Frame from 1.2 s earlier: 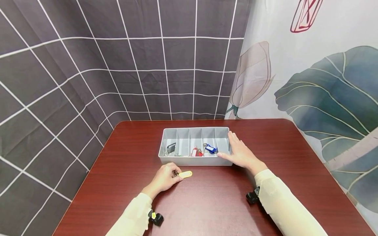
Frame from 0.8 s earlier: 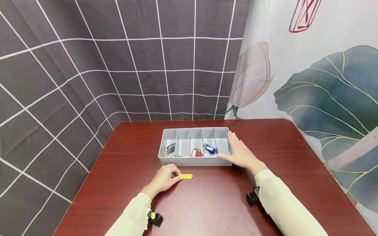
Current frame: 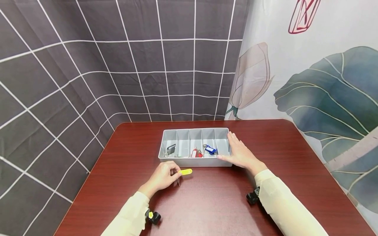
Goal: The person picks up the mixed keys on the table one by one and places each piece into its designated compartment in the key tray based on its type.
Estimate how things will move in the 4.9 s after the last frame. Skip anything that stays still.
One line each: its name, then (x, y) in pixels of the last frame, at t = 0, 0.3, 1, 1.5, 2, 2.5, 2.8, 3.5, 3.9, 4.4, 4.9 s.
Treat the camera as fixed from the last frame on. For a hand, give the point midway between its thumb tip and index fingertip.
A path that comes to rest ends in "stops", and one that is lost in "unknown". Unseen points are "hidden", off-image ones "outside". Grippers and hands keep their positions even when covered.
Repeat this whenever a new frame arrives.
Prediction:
key with yellow tag: (185, 172) (185, 172) (188, 169) (192, 162) (199, 153) (208, 145) (211, 141) (218, 135) (222, 134) (226, 134) (225, 138)
left hand: (183, 175) (183, 175) (185, 171) (189, 164) (195, 155) (204, 146) (208, 143) (216, 136) (220, 133) (224, 134) (223, 138)

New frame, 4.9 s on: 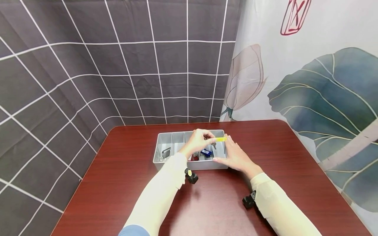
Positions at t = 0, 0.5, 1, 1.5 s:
key with yellow tag: (220, 140) (219, 144) (220, 155) (220, 155)

